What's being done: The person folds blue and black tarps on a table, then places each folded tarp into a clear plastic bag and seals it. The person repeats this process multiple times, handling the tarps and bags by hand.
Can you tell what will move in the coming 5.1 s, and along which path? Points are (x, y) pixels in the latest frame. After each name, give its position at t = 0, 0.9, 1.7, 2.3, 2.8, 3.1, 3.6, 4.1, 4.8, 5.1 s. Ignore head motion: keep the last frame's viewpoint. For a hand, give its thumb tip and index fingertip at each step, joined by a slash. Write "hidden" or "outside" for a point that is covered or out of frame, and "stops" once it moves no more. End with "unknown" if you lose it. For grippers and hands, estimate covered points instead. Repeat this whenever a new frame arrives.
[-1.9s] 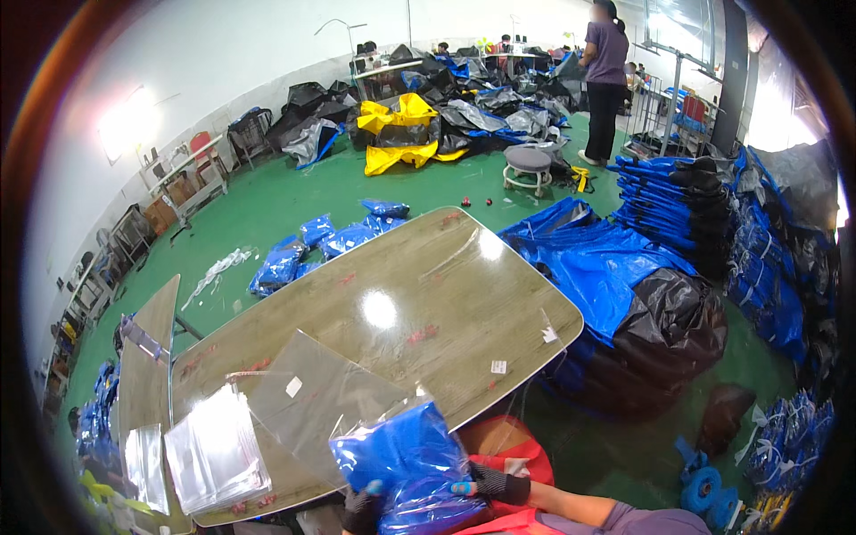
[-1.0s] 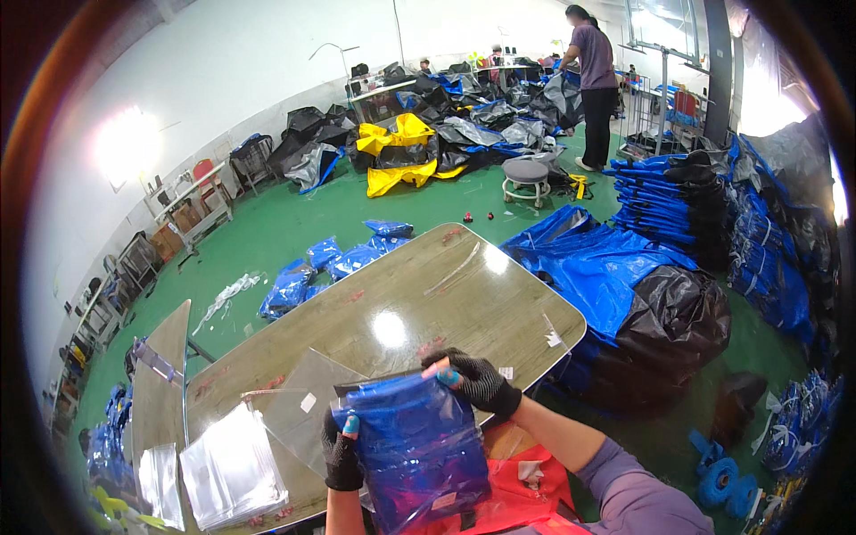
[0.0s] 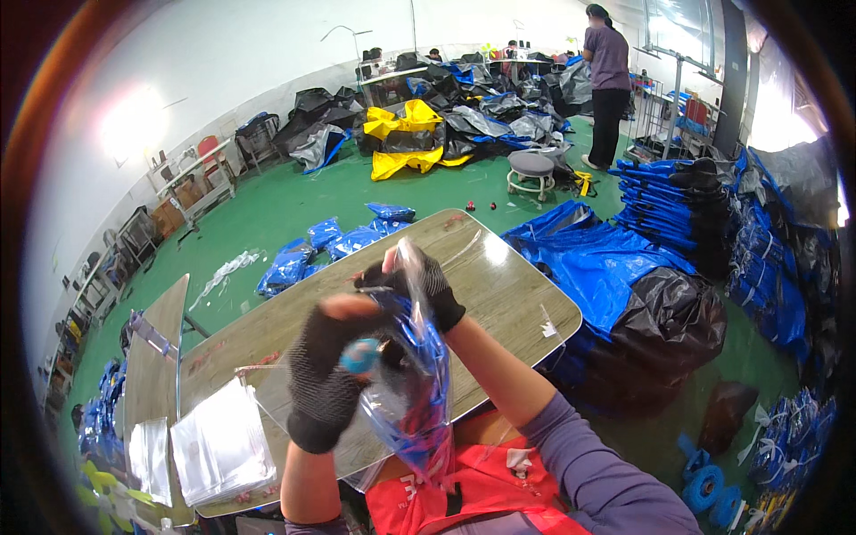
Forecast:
folded blue and black tarp in clear bag: (408, 381) (385, 374) (416, 442) (386, 421) (376, 420) (385, 423) (399, 416) (403, 400) (469, 398) (462, 404)
left hand: (350, 339)/(342, 315) (295, 318)/(298, 318) (386, 400)/(373, 392) (348, 377)/(363, 370) (356, 374)/(363, 363) (357, 377)/(362, 368) (335, 368)/(348, 367) (317, 386)/(333, 378) (385, 417)/(364, 389) (394, 427)/(389, 410)
right hand: (399, 259)/(389, 270) (451, 276)/(441, 295) (435, 362)/(437, 363) (407, 340)/(392, 327) (372, 361)/(370, 353) (380, 352)/(383, 344) (450, 319)/(442, 317) (436, 322)/(426, 324) (438, 408)/(422, 381) (589, 324)/(599, 317)

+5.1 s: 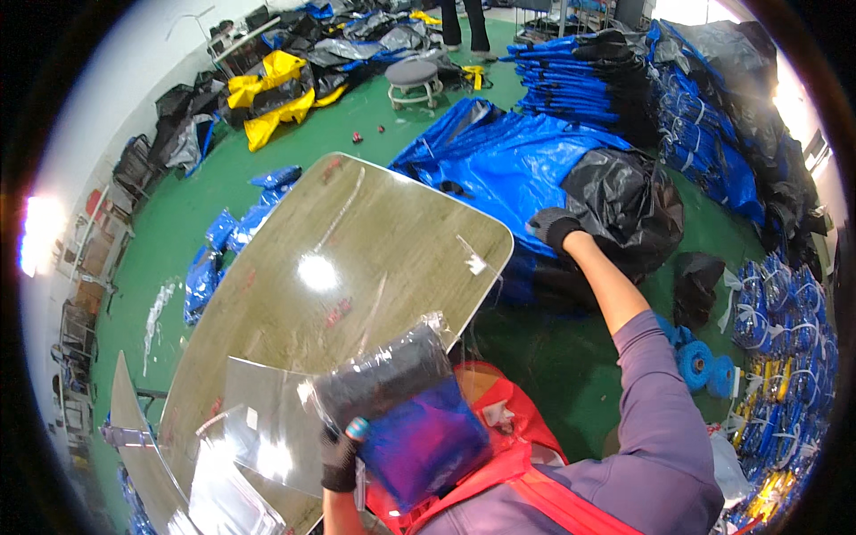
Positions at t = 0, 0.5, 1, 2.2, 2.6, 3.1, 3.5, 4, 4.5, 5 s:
folded blue and black tarp in clear bag: (401, 417) (219, 253) stops
blue and black tarp: (555, 174) (540, 170) (461, 308) (341, 347) (361, 373) (337, 365) (336, 382) (360, 371) (345, 397) (368, 372)
left hand: (355, 432)/(343, 411) (270, 338)/(297, 323) (315, 357)/(315, 355) (223, 448)/(220, 440) (342, 424)/(330, 398) (409, 346)/(389, 308) (441, 336)/(416, 296) (333, 450)/(298, 431) outside (495, 411)/(492, 393)
right hand: (524, 234)/(532, 222) (542, 166)/(535, 170) (516, 493)/(508, 489) (491, 181)/(499, 180) (418, 188)/(414, 177) (389, 145)/(392, 147) (434, 283)/(439, 275) (405, 293)/(382, 246) (429, 270)/(400, 234) (357, 239)/(362, 209)

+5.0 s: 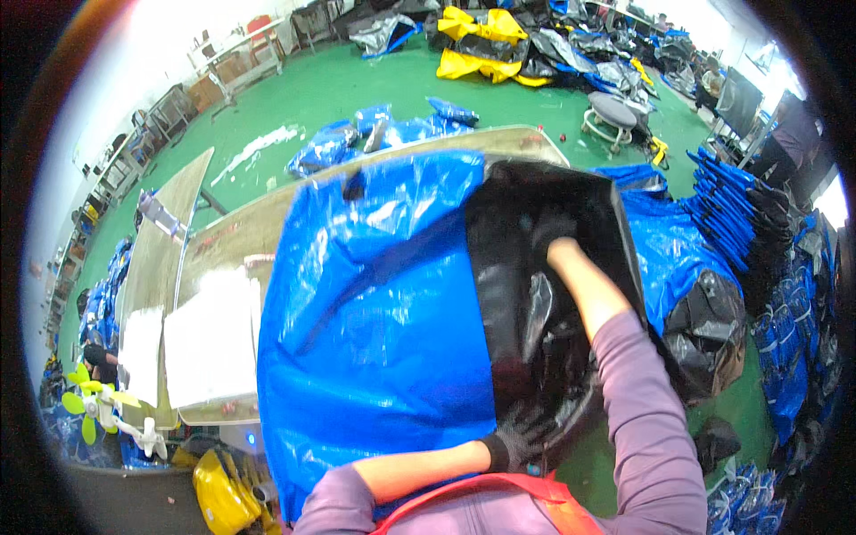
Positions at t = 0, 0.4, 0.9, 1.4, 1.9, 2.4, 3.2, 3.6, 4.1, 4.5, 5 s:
blue and black tarp: (461, 321) (454, 313) (455, 296) (465, 304) (467, 337) (477, 340) (488, 308) (464, 310) (466, 311) (476, 306) (478, 310)
left hand: (549, 426)/(555, 410) (283, 225)/(257, 225) (258, 191)/(246, 190) (452, 249)/(453, 217) (242, 207)/(239, 179) (326, 289)/(334, 279) (528, 315)/(541, 292) (279, 379)/(287, 359) (272, 365)/(252, 363) (444, 329)/(446, 289) (502, 310)/(512, 285)
right hand: (522, 211)/(540, 190) (524, 233)/(544, 212) (551, 211)/(561, 211) (503, 182)/(504, 178) (506, 305)/(507, 297) (541, 299)/(544, 259) (568, 280)/(571, 268) (546, 274)/(552, 267) (550, 279)/(560, 272) (545, 286)/(559, 275) (541, 367)/(531, 318)

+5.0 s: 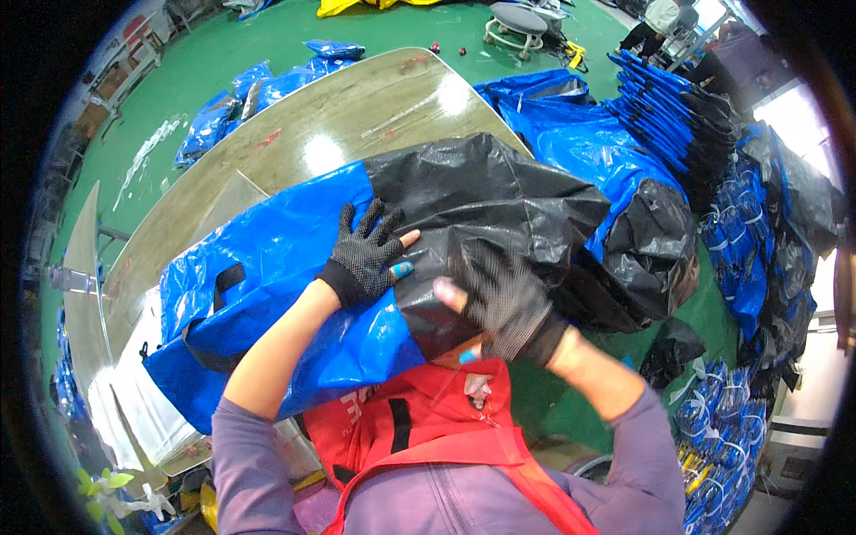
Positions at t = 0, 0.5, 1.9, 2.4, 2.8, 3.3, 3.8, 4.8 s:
blue and black tarp: (381, 274) (383, 279) (393, 264) (402, 255) (385, 266) (322, 293) (325, 288) (377, 249)
left hand: (407, 267)/(414, 235) (407, 321)/(420, 299) (393, 276)/(373, 225) (484, 259)/(460, 198) (477, 249)/(467, 205) (365, 297)/(364, 251) (215, 329)/(175, 325) (411, 270)/(416, 216)
right hand: (463, 331)/(435, 284) (408, 231)/(425, 199) (437, 200)/(461, 188) (553, 193)/(564, 175) (499, 224)/(511, 194) (391, 253)/(390, 211) (319, 289)/(326, 238) (317, 319)/(308, 294)

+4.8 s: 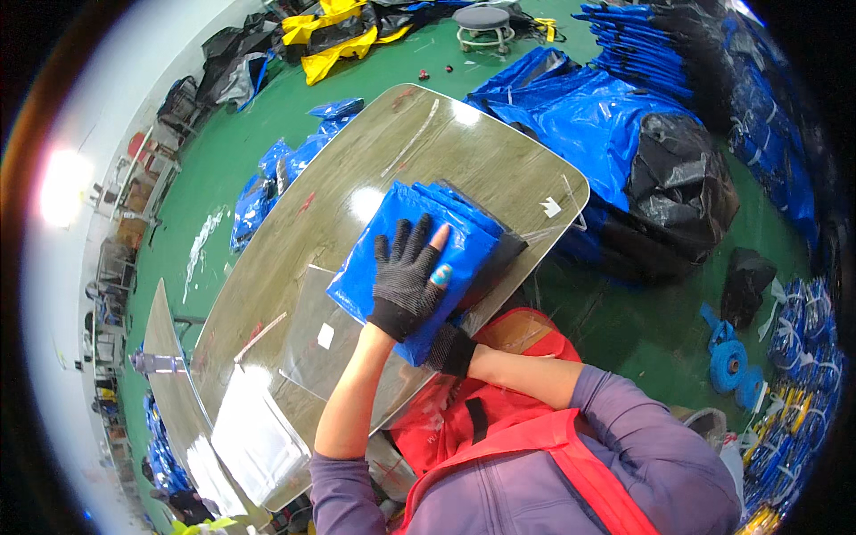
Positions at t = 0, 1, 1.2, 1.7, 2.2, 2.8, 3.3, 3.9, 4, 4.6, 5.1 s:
blue and black tarp: (421, 265) (459, 274) (484, 285) (521, 266) (516, 312) (511, 303) (476, 327) (418, 411) (419, 410) (426, 407) (434, 398)
clear plastic bag with white label: (334, 341) (334, 341) (334, 341) (355, 343) (338, 346) (334, 351) (329, 354) (323, 343) (326, 341) (364, 336) (389, 352)
left hand: (450, 272)/(440, 226) (454, 220)/(463, 199) (438, 213)/(457, 210) (410, 345)/(397, 316) (401, 338)/(390, 331) (392, 328)/(382, 323) (378, 323)/(373, 319) (379, 381)/(369, 368) (378, 382)/(368, 368) (355, 391)/(353, 375) (447, 452)/(419, 422)
right hand: (390, 340)/(377, 321) (511, 299)/(490, 250) (551, 261)/(534, 230) (568, 272)/(557, 251) (568, 293)/(552, 268) (560, 281)/(545, 259) (518, 311)/(504, 286) (410, 299)/(411, 298) (424, 317)/(427, 309) (476, 373)/(487, 366) (489, 416)/(478, 369)

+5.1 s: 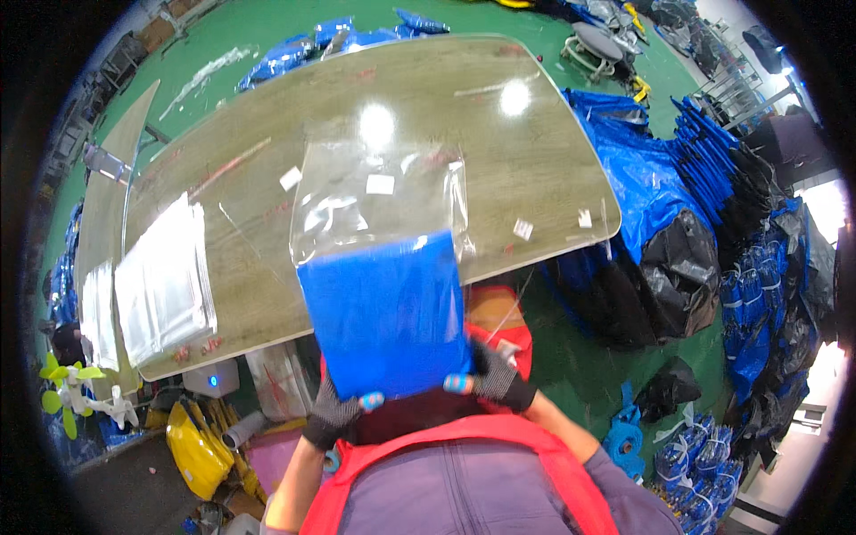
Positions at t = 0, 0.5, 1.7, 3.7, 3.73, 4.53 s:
blue and black tarp: (388, 328) (430, 334) (415, 331) (400, 330) (401, 332) (415, 337)
clear plastic bag with white label: (381, 254) (423, 268) (414, 327) (401, 328) (403, 325) (416, 319)
left hand: (375, 392)/(354, 347) (377, 360)/(375, 351) (361, 347)/(354, 324) (319, 248)/(323, 255) (319, 239)/(322, 246) (348, 236)/(337, 235)
right hand: (443, 373)/(444, 320) (486, 362)/(481, 332) (466, 331)/(452, 300) (464, 226)/(466, 223) (465, 218)/(465, 217) (444, 178)/(407, 181)

